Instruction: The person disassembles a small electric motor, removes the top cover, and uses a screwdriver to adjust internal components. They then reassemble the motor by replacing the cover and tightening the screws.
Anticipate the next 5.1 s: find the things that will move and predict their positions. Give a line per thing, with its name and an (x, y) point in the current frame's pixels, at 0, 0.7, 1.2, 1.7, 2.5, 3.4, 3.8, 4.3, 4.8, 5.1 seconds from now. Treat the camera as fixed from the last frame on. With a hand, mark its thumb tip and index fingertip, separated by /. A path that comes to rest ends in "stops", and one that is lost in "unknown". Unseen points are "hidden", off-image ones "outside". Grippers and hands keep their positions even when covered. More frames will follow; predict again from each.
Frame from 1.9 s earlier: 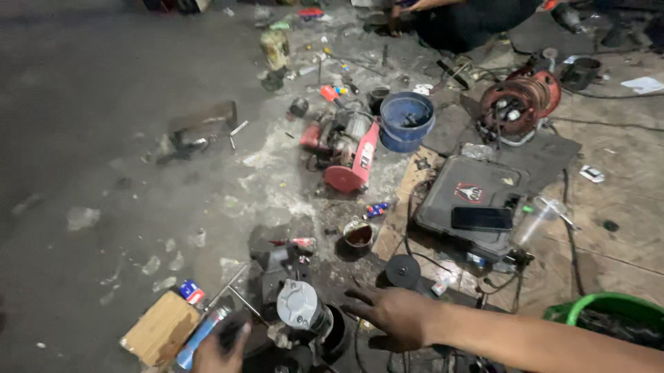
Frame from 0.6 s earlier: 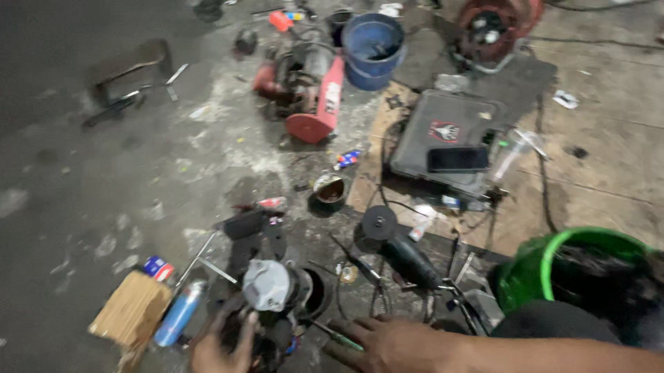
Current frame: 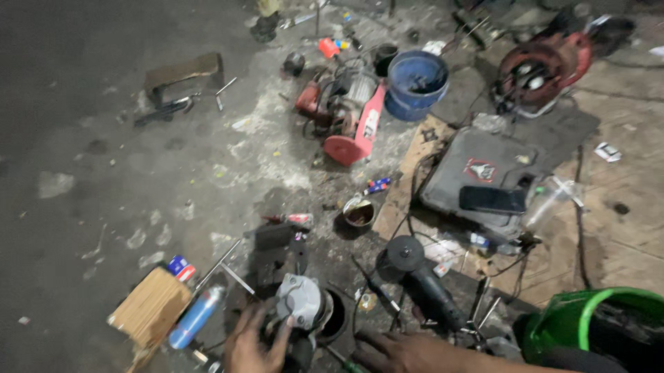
left hand: (289, 319)/(274, 298) (302, 304)/(284, 281) (303, 317)/(285, 290) (299, 329)/(282, 299) (162, 351)/(153, 339) outside outside outside (274, 368)/(313, 354) (286, 346)/(317, 331)
right hand: (391, 371)/(361, 348) (379, 345)/(358, 324) (378, 342)/(363, 324) (380, 359)/(357, 336) (434, 349)/(399, 317) (414, 351)/(388, 312) (396, 362)/(378, 317) (399, 322)/(407, 316) (372, 327)/(351, 285) (364, 329)/(353, 293)

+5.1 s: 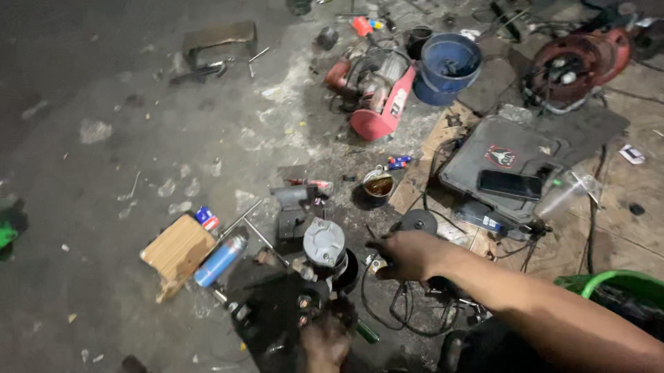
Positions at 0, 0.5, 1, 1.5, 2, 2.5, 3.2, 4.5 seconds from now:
silver and black starter motor: (323, 262) (322, 264) (319, 264) (351, 281) (356, 296) (324, 248) (305, 195) (302, 187)
left hand: (306, 287)/(335, 278) (296, 288)/(324, 271) (286, 280)/(319, 262) (309, 270)/(333, 265) (346, 282)/(326, 291) (310, 277)/(272, 246) (296, 208)/(261, 178) (301, 196)/(281, 174)
right hand: (379, 279)/(370, 249) (359, 229)/(358, 206) (289, 240)/(313, 236) (341, 277)/(363, 268) (344, 299)/(352, 262) (321, 289)/(305, 241) (279, 221)/(273, 178) (282, 198)/(288, 169)

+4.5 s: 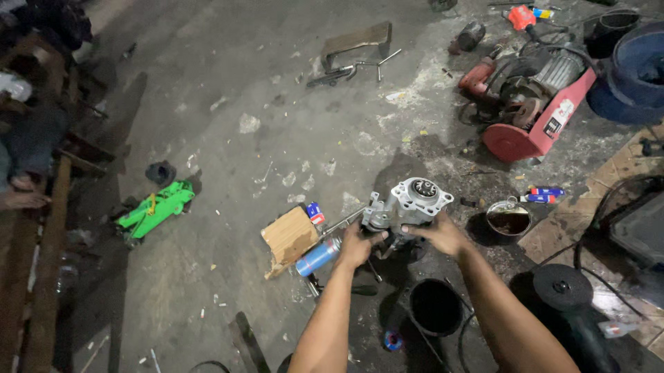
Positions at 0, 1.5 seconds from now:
left hand: (404, 223)/(387, 194) (392, 238)/(374, 191)

